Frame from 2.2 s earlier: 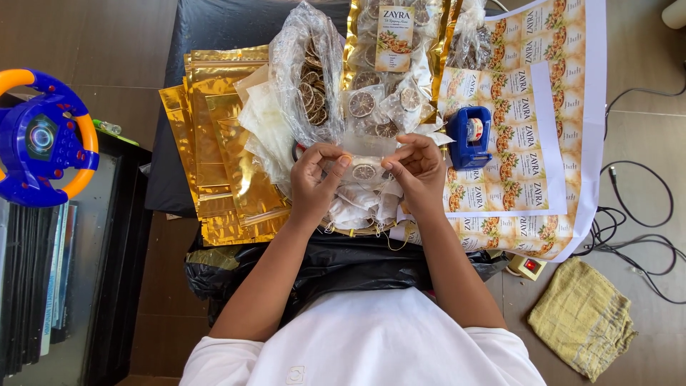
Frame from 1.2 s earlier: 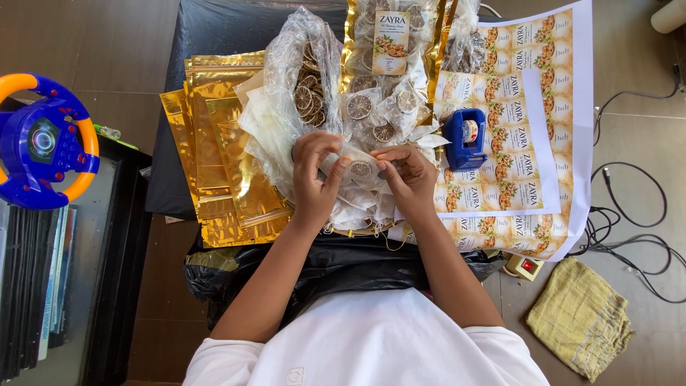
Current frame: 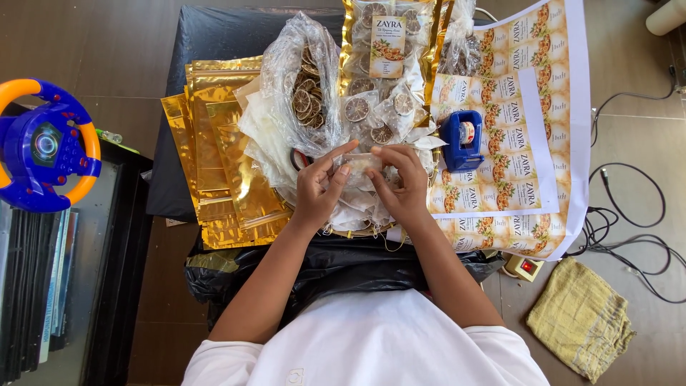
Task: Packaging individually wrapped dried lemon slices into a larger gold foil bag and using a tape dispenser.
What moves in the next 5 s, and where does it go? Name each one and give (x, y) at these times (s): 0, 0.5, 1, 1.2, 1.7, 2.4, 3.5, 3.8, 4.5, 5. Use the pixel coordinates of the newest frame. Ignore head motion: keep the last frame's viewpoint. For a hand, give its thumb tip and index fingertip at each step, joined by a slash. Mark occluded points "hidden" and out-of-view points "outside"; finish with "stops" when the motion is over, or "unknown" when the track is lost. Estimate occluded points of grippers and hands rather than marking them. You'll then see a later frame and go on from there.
wrapped dried lemon slice packet: (359, 167) (358, 170) (361, 165) (369, 164) (420, 165) (458, 191) (460, 189) (420, 157) (357, 143) (358, 143)
left hand: (345, 169)/(355, 149) (351, 178)/(358, 147) (358, 174)/(361, 157) (364, 170)/(367, 156) (416, 166)/(421, 154) (459, 197)/(456, 186) (464, 193)/(458, 186) (410, 159)/(411, 147) (349, 146)/(355, 132) (349, 152)/(356, 135)
right hand: (366, 167)/(375, 145) (377, 168)/(376, 158) (378, 170)/(385, 152) (402, 162)/(407, 138) (506, 142)/(502, 133) (481, 141)/(473, 151) (474, 163)/(478, 167) (465, 155)/(466, 155) (368, 152)/(381, 121) (363, 153)/(377, 153)

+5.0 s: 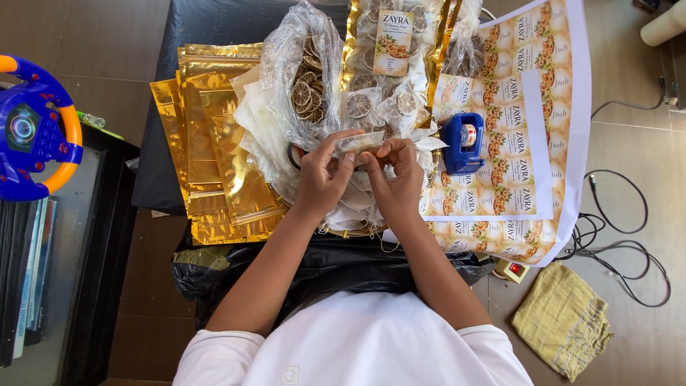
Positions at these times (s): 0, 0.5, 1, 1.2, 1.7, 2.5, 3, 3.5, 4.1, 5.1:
wrapped dried lemon slice packet: (360, 143) (358, 143) (366, 142) (357, 148) (369, 163) (364, 166) (372, 165) (368, 160) (365, 158) (385, 149)
left hand: (350, 151)/(359, 134) (348, 154)/(355, 135) (367, 167)/(355, 133) (345, 151)/(348, 135) (375, 167)/(375, 156) (353, 149)/(347, 164) (380, 174)/(361, 166) (363, 162)/(355, 163) (349, 147)/(348, 169) (364, 155)/(365, 137)
right hand: (365, 153)/(380, 154) (359, 156)/(384, 142) (356, 171)/(357, 164) (386, 163)/(391, 152) (385, 161)/(387, 160) (380, 164)/(386, 166) (390, 160)/(388, 154) (381, 160)/(388, 160) (381, 162)/(387, 164) (404, 122)/(428, 99)

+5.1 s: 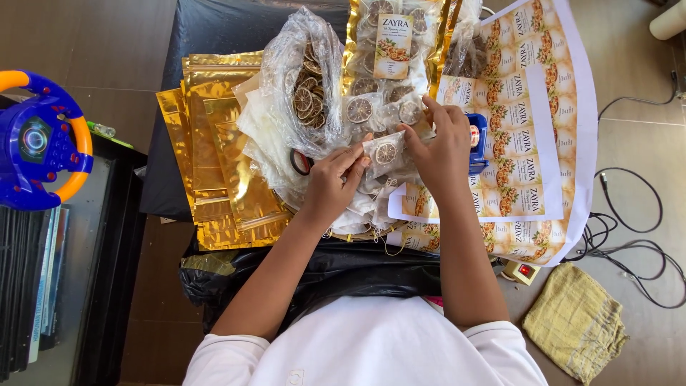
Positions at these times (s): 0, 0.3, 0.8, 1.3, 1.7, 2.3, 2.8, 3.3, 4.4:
wrapped dried lemon slice packet: (411, 112) (434, 117) (368, 165) (363, 176) (362, 180) (360, 167) (360, 170) (328, 147) (360, 165)
wrapped dried lemon slice packet: (381, 136) (381, 136) (381, 136) (381, 136) (381, 136) (381, 136) (381, 136) (381, 136) (421, 131)
left hand: (365, 160)/(365, 141) (366, 161)/(369, 131) (365, 165)/(368, 158) (356, 161)/(364, 167) (357, 163)/(364, 168) (344, 160)/(348, 173) (351, 162)/(344, 181) (330, 154)/(306, 121) (371, 160)/(361, 130)
right hand: (404, 126)/(428, 102) (422, 124)/(448, 105) (379, 165)/(381, 157) (378, 168)/(379, 169) (383, 166)/(381, 171) (378, 168)/(382, 169) (387, 168)/(390, 172) (422, 156)/(421, 149) (439, 122)/(442, 119)

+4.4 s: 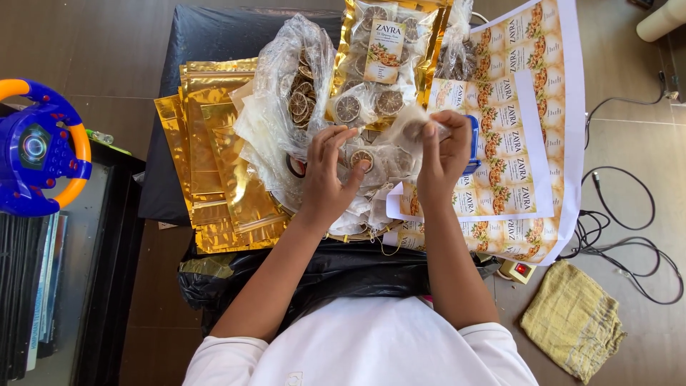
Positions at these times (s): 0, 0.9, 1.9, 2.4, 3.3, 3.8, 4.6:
wrapped dried lemon slice packet: (414, 131) (366, 172) (366, 170) (409, 116) (352, 96) stops
wrapped dried lemon slice packet: (347, 108) (347, 108) (347, 108) (347, 108) (350, 113) (358, 161) (350, 168)
left hand: (366, 160)/(355, 132) (353, 166)/(350, 176) (358, 163)/(349, 180) (338, 161)/(334, 128) (339, 158)/(321, 121) (357, 160)/(351, 162) (330, 158)/(340, 172)
right hand: (431, 122)/(434, 119) (382, 165)/(386, 171) (381, 158)/(386, 166) (435, 118)/(433, 114) (365, 118)/(374, 115) (374, 157)/(378, 136) (367, 161)/(374, 167)

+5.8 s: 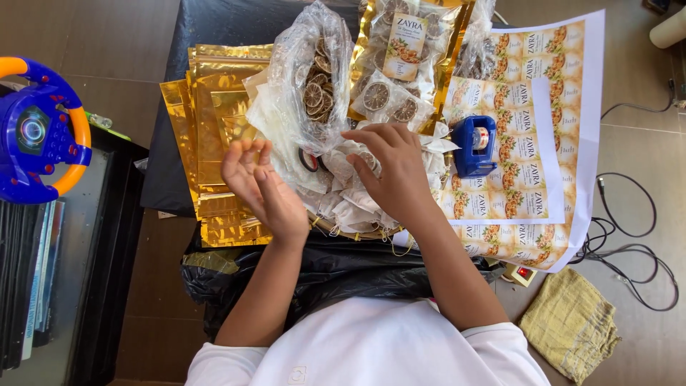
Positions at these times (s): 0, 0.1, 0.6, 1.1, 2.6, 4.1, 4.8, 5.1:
small clear dotted plastic sachet: hidden hidden (276, 123) (283, 131) (325, 158) (320, 147) (326, 147) (333, 154)
white tea bag with string: hidden hidden hidden hidden hidden hidden (377, 135) (409, 136)
left hand: (259, 172)/(237, 146) (242, 163)/(239, 146) (283, 159)/(279, 149) (280, 155)/(280, 155) (327, 169)/(323, 152) (312, 157)/(311, 156) (316, 157)/(313, 162) (324, 159)/(321, 164)
right hand: (350, 155)/(342, 136) (335, 159)/(327, 143) (300, 159)/(301, 158) (300, 148)/(308, 151) (351, 159)/(347, 164) (354, 146)/(360, 144) (391, 133)/(394, 129) (428, 132)/(421, 119)

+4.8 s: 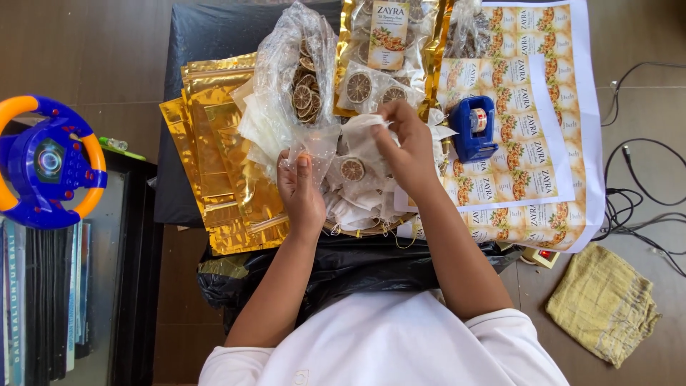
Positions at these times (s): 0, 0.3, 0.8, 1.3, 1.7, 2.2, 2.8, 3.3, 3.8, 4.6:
small clear dotted plastic sachet: (314, 148) (322, 154) (337, 159) (341, 159) (341, 157) (352, 164) (357, 156) (357, 159) (358, 161) (354, 165)
white tea bag with string: (362, 131) (394, 128) (381, 138) (385, 147) (390, 143) (400, 137) (387, 144) (382, 147) (372, 153) (352, 162)
left hand: (304, 159)/(302, 164) (311, 160)/(309, 166) (325, 161)/(323, 170) (326, 159)/(323, 163) (329, 162)/(322, 158) (350, 163)/(346, 163) (347, 164)/(343, 167) (351, 166)/(349, 169) (353, 167)/(349, 166) (355, 168)/(346, 155)
right hand: (375, 127)/(378, 122) (412, 121)/(406, 109) (369, 151)/(383, 137) (373, 155)/(386, 151) (375, 153)/(384, 147) (402, 145)/(420, 128) (402, 155)/(402, 128) (369, 160)/(391, 131) (370, 159)/(393, 140) (363, 166)/(367, 168)

